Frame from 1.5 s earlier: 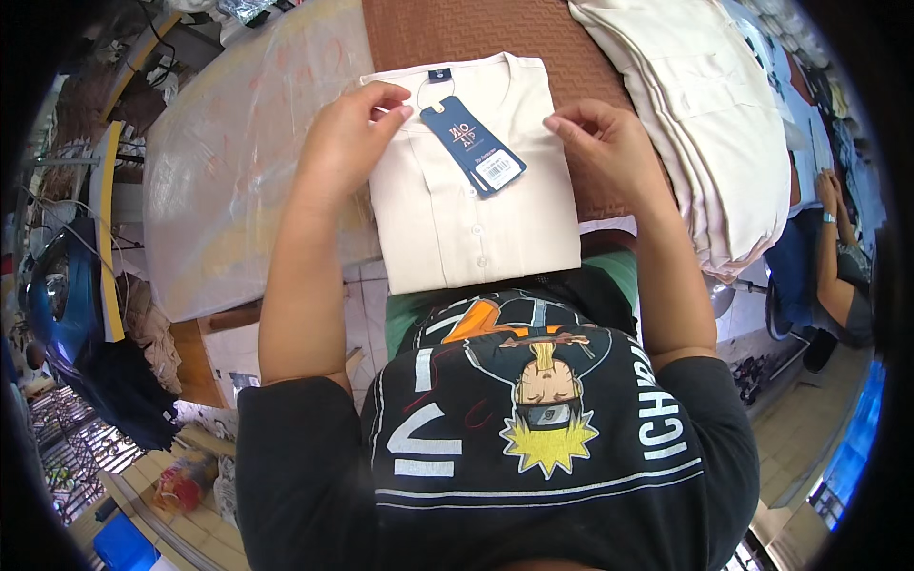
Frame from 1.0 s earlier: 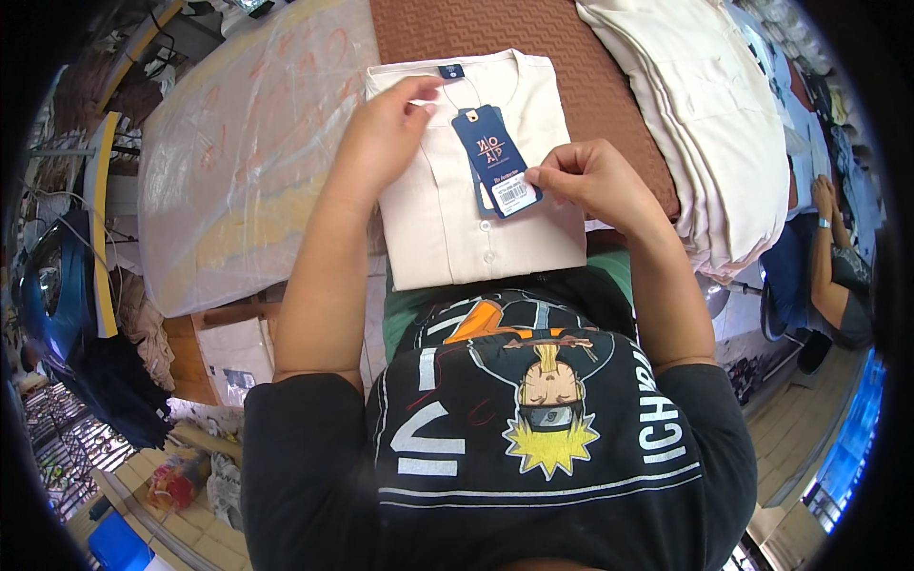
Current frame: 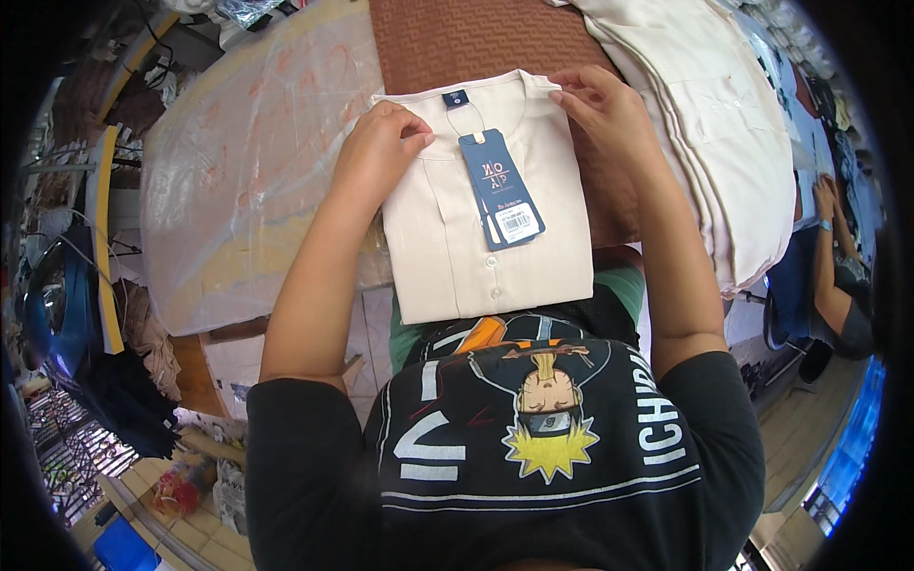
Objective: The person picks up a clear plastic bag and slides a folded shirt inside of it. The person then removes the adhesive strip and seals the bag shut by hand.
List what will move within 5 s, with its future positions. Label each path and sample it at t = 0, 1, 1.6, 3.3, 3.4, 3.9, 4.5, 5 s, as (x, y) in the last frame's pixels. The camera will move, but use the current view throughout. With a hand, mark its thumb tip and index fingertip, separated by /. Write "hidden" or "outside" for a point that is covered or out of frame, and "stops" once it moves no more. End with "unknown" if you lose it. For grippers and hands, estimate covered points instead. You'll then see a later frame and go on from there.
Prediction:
folded cream shirt with blue hang tag: (486, 200) (479, 197) (480, 195) (482, 195) (482, 197) (485, 189) (485, 181) (503, 162)
left hand: (426, 140)/(421, 135) (384, 92)/(381, 98) (367, 116)/(364, 112) (393, 167)/(390, 198) (398, 172)/(391, 203) (381, 140)/(402, 149) (397, 90)/(401, 89) (411, 58)/(415, 62)
right hand: (557, 95)/(561, 80) (545, 79)/(554, 83) (562, 96)/(561, 84) (572, 148)/(565, 158) (570, 150)/(563, 160) (557, 126)/(546, 129) (552, 105)/(538, 89) (572, 76)/(567, 75)

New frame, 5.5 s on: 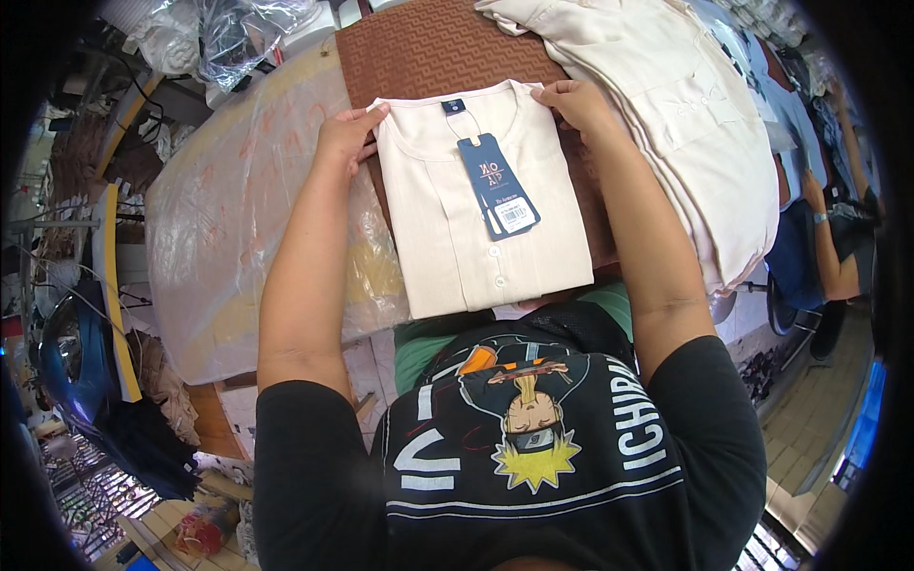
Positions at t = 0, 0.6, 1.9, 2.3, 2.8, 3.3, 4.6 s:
folded cream shirt with blue hang tag: (483, 200) (477, 200) (481, 209) (483, 201) (486, 193) (485, 197) (507, 462)
left hand: (387, 105)/(380, 112) (380, 104)/(376, 112) (530, 88)/(522, 89) (495, 54)/(481, 48) (370, 115)/(373, 123) (381, 105)/(380, 106) outside
right hand: (531, 93)/(537, 97) (524, 93)/(542, 102) (525, 110)/(537, 124) (537, 99)/(549, 109) (528, 90)/(544, 104) (531, 89)/(542, 101) outside

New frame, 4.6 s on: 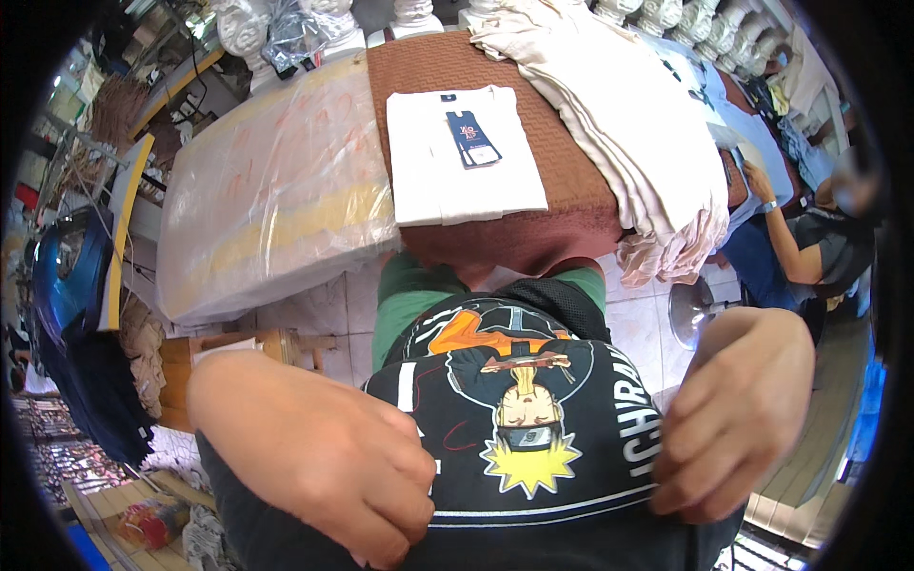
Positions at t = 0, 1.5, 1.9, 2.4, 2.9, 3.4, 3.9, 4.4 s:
folded cream shirt with blue hang tag: (463, 154) (468, 158) (466, 162) (470, 169) (465, 165) (450, 184) (449, 181) (462, 175)
left hand: (361, 565)/(388, 551) (483, 113)/(480, 109) (488, 114)/(481, 111) (494, 111)/(480, 103) (418, 80)/(413, 80) (372, 115)/(370, 124) (379, 105)/(377, 108) (384, 102)/(387, 111)
right hand: (723, 505)/(701, 504) (519, 215)/(529, 227) (522, 215)/(528, 232) (528, 223)/(529, 236) (549, 139)/(555, 147) (494, 97)/(504, 109) (490, 100)/(498, 109) (513, 92)/(514, 105)

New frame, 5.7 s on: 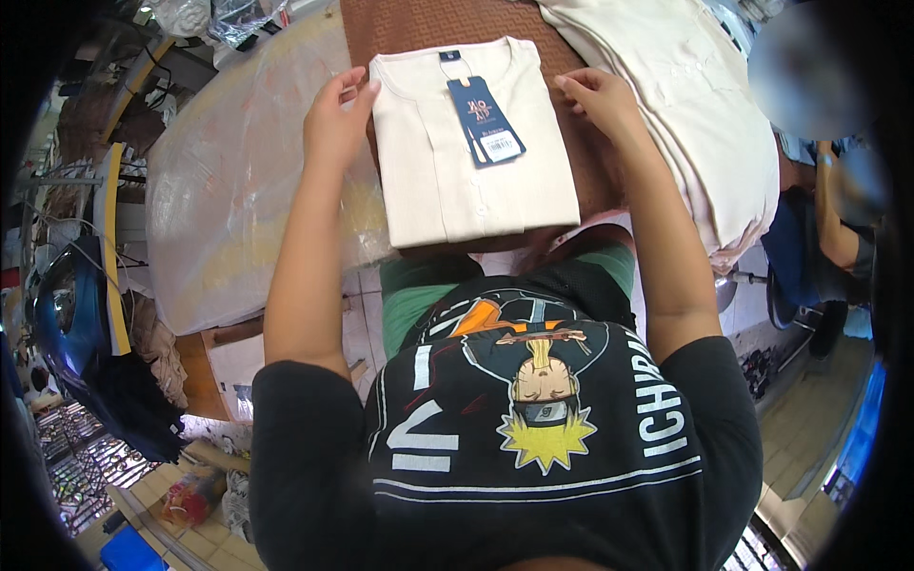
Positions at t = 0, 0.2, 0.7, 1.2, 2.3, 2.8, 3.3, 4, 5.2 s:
clear plastic bag: hidden hidden hidden hidden hidden hidden (248, 92) (411, 115) (310, 7)
left hand: (377, 89)/(364, 80) (445, 226)/(440, 196) (370, 294)/(366, 286) (339, 288)/(337, 282) (339, 304)/(341, 304) (216, 155)/(203, 151) outside (485, 187)/(459, 142) (239, 46)/(233, 46)
right hand: (559, 82)/(566, 87) (578, 135)/(580, 139) (543, 126)/(533, 115) (442, 129)/(440, 119) (395, 175)/(394, 163) (520, 105)/(523, 99) (536, 87)/(534, 81) (514, 132)/(506, 135) unknown

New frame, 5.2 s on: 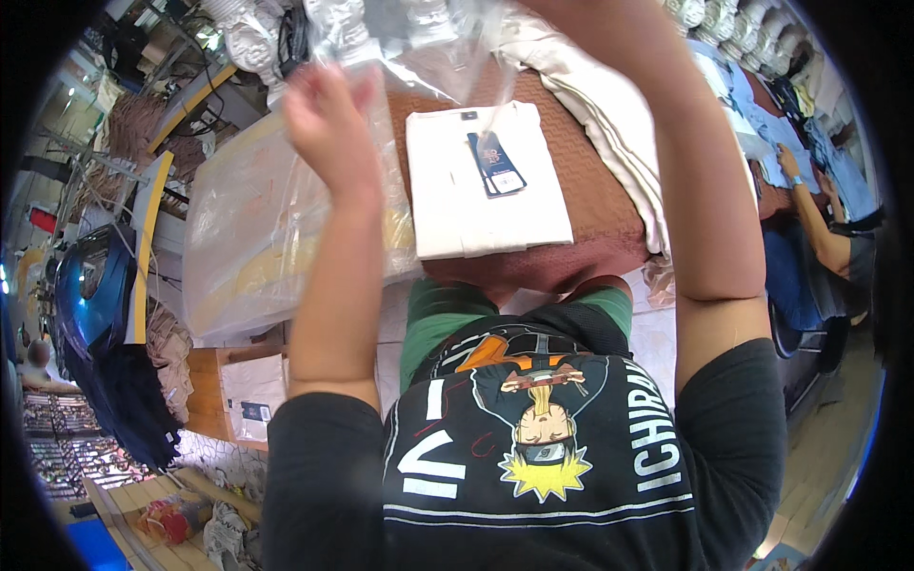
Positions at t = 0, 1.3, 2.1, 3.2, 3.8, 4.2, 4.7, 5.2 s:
folded cream shirt with blue hang tag: (484, 180) (484, 180) (484, 180) (487, 186) (462, 187) stops
clear plastic bag: (426, 50) (364, 136) (341, 171) (323, 202) (323, 202) (293, 208) (300, 201) (297, 199)
left hand: (343, 70)/(334, 71) (331, 132)/(331, 137) (286, 140)/(290, 145) (417, 242)/(414, 244) (377, 191)/(368, 184) (355, 229)/(338, 193) (345, 202)/(341, 192) (344, 196)/(340, 194)
right hand: outside (492, 144)/(491, 129) (420, 173)/(418, 164) (580, 204)/(580, 221) (479, 281)/(477, 290) (535, 269)/(488, 232) (488, 258)/(440, 228) (484, 260)/(434, 224)

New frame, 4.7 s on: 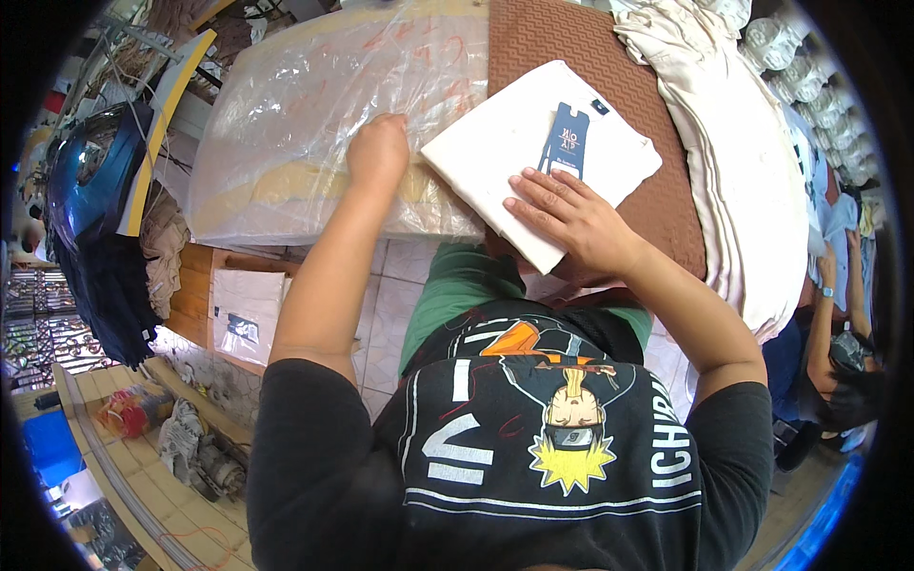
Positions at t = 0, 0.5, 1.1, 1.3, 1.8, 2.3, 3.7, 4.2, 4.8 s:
folded cream shirt with blue hang tag: (543, 160) (542, 160) (538, 157) (539, 159) (540, 147) (537, 150) (539, 145) (515, 137) (496, 128)
clear plastic bag: (350, 117) (347, 114) (352, 117) (354, 117) (354, 114) (352, 115) (359, 104) (341, 121) (325, 119)
left hand: (402, 132)/(400, 119) (403, 125)/(398, 120) (382, 114)/(382, 116) (388, 125)/(387, 125) (403, 128)/(400, 120) (411, 124)/(413, 129) (435, 121)/(439, 116) (383, 168)/(362, 147) (384, 164)/(378, 160)
right hand: (548, 248)/(512, 201) (543, 249)/(507, 194) (525, 220)/(492, 181) (527, 218)/(494, 178) (535, 194)/(502, 152) (527, 201)/(494, 162) (461, 182)/(445, 147) (453, 184)/(426, 157) (421, 158)/(403, 133)

